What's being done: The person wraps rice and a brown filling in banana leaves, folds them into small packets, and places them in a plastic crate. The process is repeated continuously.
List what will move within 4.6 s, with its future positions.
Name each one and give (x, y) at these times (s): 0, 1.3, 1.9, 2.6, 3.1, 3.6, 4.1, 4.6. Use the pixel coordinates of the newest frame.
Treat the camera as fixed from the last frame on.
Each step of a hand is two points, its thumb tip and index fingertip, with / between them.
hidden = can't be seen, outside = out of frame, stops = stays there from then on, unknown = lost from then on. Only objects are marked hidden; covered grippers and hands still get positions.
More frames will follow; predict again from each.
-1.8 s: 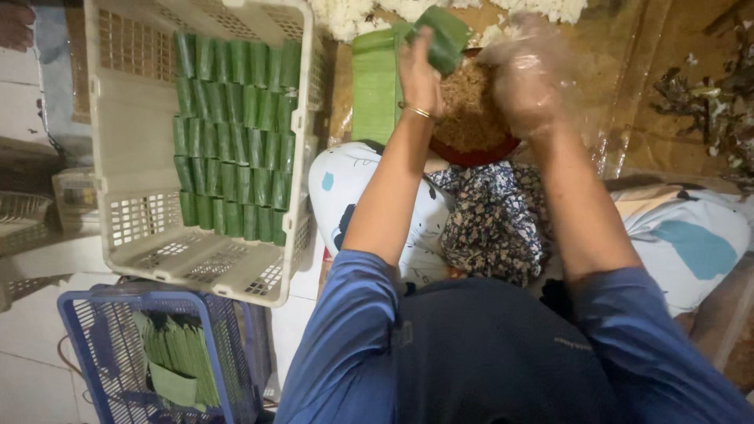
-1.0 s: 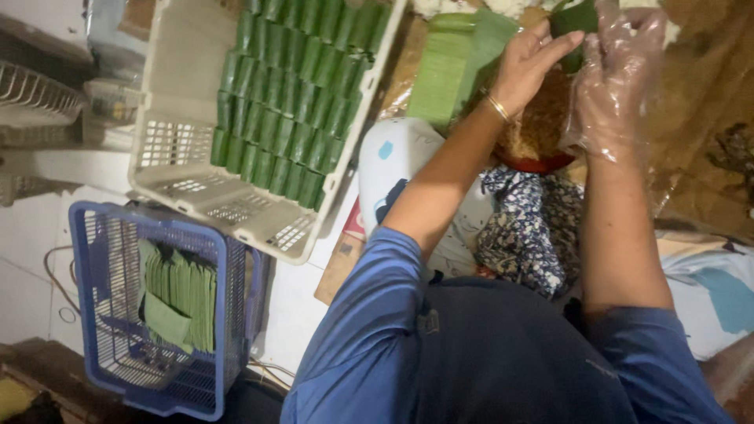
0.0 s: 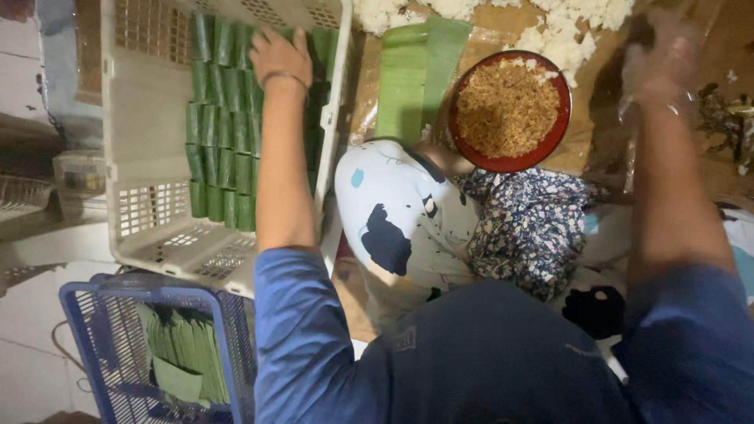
banana leaf rice packet: hidden (426, 31) (454, 61) (457, 44) (484, 54) (489, 59) (526, 59) (505, 71)
left hand: (298, 16)/(271, 18) (417, 0)/outside (417, 38)/(465, 30) (400, 38)/(433, 22) (428, 46)/(472, 20) (430, 48)/(476, 24) (471, 44)/(508, 40) (463, 41)/(488, 44)
right hand: (629, 47)/(645, 14) (613, 63)/(620, 48) (494, 70)/(500, 37) (475, 111)/(478, 95) (520, 75)/(522, 72) (539, 82)/(531, 73) (501, 88)/(504, 83) (584, 36)/(588, 9)

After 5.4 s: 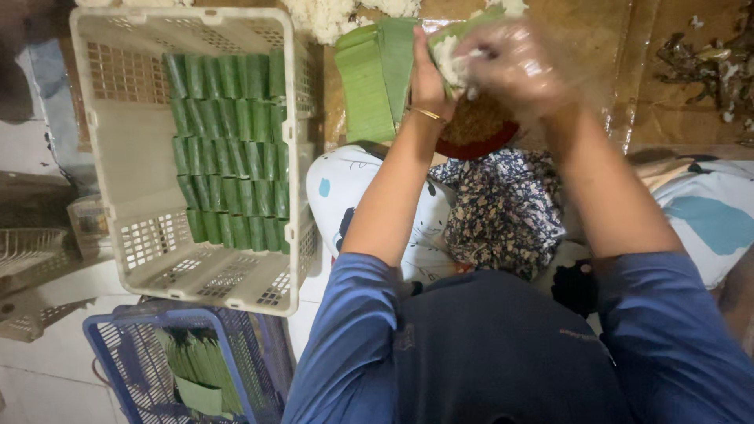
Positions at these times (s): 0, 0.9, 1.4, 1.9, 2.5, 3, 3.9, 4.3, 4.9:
banana leaf rice packet: (459, 47) (442, 24) (455, 18) hidden hidden (238, 80) stops
banana leaf rice packet: hidden hidden hidden hidden hidden hidden (392, 35) (444, 55) (419, 54)
left hand: (415, 29)/(456, 24) (456, 26)/(430, 10) (467, 23)/(444, 10) unknown
right hand: (461, 62)/(461, 58) (457, 59)/(453, 37) (459, 56)/(463, 12) (545, 41)/(578, 1) (526, 96)/(519, 29) (520, 47)/(521, 35) (525, 46)/(532, 39) (514, 41)/(517, 28) (456, 67)/(460, 55)

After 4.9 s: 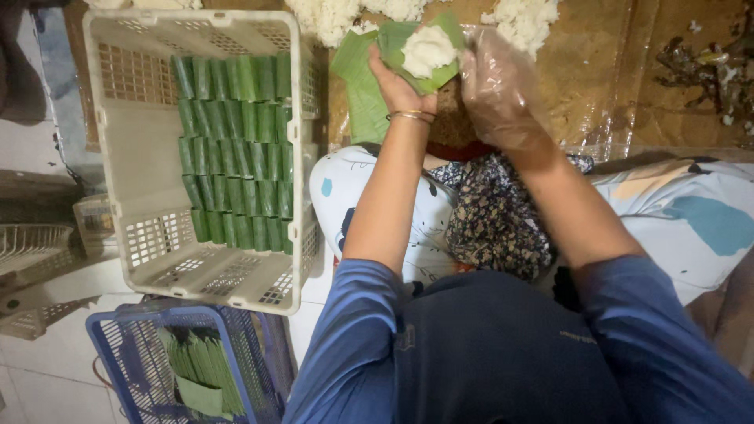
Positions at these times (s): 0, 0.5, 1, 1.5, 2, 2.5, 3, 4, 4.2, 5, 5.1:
banana leaf rice packet: (426, 54) (437, 55) (456, 61) (473, 45) (450, 56) (446, 63) (455, 41) (424, 33) (268, 64) (223, 80) (223, 80)
left hand: (374, 48)/(414, 28) (388, 55)/(420, 32) (407, 48)/(434, 38) (435, 33)/(455, 32) (436, 26)/(439, 34) (414, 29)/(423, 38) (412, 33)/(430, 19) (402, 36)/(399, 27) (235, 47)/(236, 52) (256, 108)/(236, 84) (280, 163)/(273, 141)
right hand: (464, 64)/(468, 52) (476, 88)/(474, 83) (476, 50)/(464, 34) (445, 78)/(452, 71) (450, 78)/(444, 75) (465, 81)/(455, 44) (456, 59)/(450, 26) (452, 57)/(447, 4) (503, 51)/outside (523, 60)/(523, 39) (524, 53)/(524, 42)

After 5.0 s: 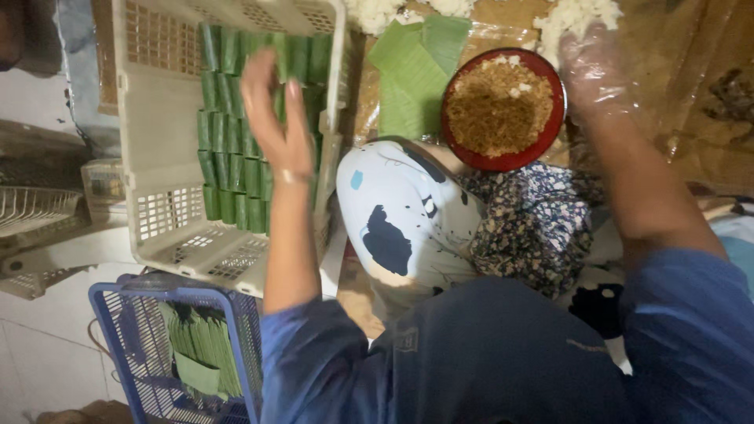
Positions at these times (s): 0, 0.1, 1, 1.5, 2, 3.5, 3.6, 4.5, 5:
banana leaf rice packet: hidden hidden hidden hidden hidden (478, 56) (480, 62) (490, 43) (502, 58)
left hand: (293, 91)/(275, 63) (313, 153)/(307, 128) (373, 283)/(378, 278) (387, 286)/(391, 282) (346, 214)/(343, 200) (458, 16)/(497, 24) (457, 18)/(493, 22) (446, 23)/(479, 21) (454, 29)/(466, 34)
right hand: (569, 70)/(572, 48) (570, 63)/(572, 51) (582, 70)/(609, 40) (575, 60)/(589, 40) (610, 36)/(610, 25) (499, 47)/(495, 21) (506, 64)/(512, 35) (513, 85)/(515, 79) (536, 55)/(527, 32)

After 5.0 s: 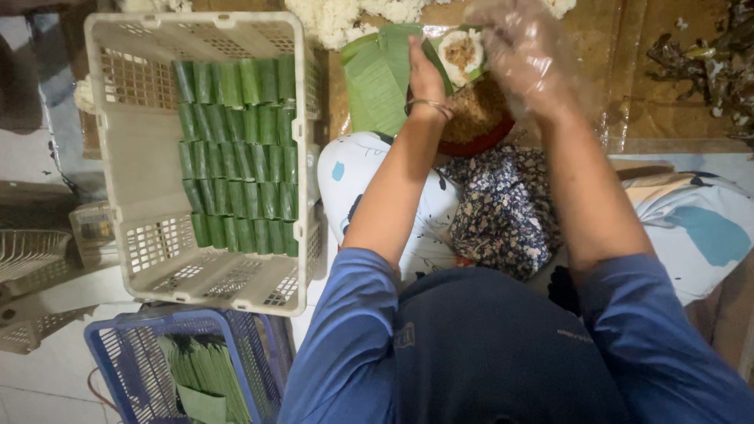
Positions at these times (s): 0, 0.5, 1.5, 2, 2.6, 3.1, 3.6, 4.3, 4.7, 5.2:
banana leaf rice packet: (459, 57) (472, 44) (453, 52) (449, 45) (449, 19) (478, 11) (243, 74) (222, 75) (215, 80) (215, 80)
left hand: (411, 35)/(423, 41) (429, 31)/(447, 28) (412, 17)/(433, 33) (425, 14)/(445, 29) (451, 16)/(431, 8) (479, 32)/(485, 3) (207, 52)/(203, 50) (247, 67)/(203, 67) (367, 28)/(352, 30) (358, 52)/(351, 53)
right hand: (482, 41)/(471, 22) (460, 72)/(455, 45) (490, 34)/(486, 38) (455, 68)/(449, 51) (494, 20)/(486, 10) (479, 23)/outside (529, 21)/outside (581, 48)/(594, 17) (526, 45)/(542, 30) (527, 49)/(530, 35)

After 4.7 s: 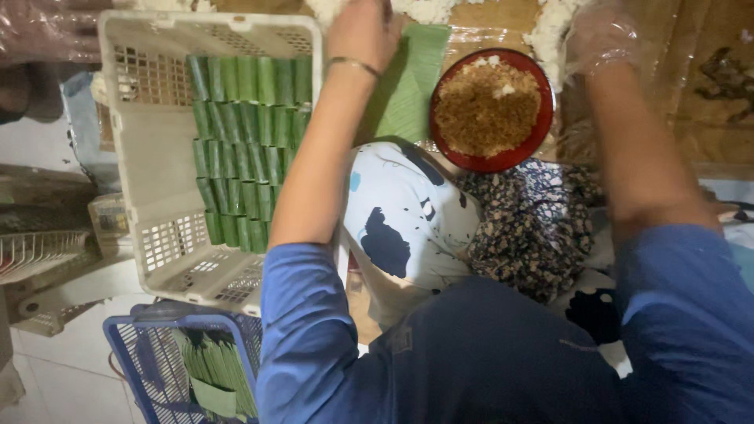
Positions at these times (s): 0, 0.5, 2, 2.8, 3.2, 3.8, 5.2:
banana leaf piece: hidden hidden (468, 32) (494, 32) (494, 46) (488, 41) (487, 44)
left hand: (389, 22)/(373, 24) (378, 46)/(371, 47) (396, 21)/(440, 6) (437, 21)/(473, 14) (435, 28)/(461, 24) (428, 28)/(445, 32) (476, 8)/(481, 46)
right hand: (562, 45)/(582, 27) (564, 50)/(568, 35) (485, 83)/(490, 68) (506, 74)/(504, 62) (535, 45)/(518, 34) (505, 120)/(499, 119) (484, 78)/(481, 67)

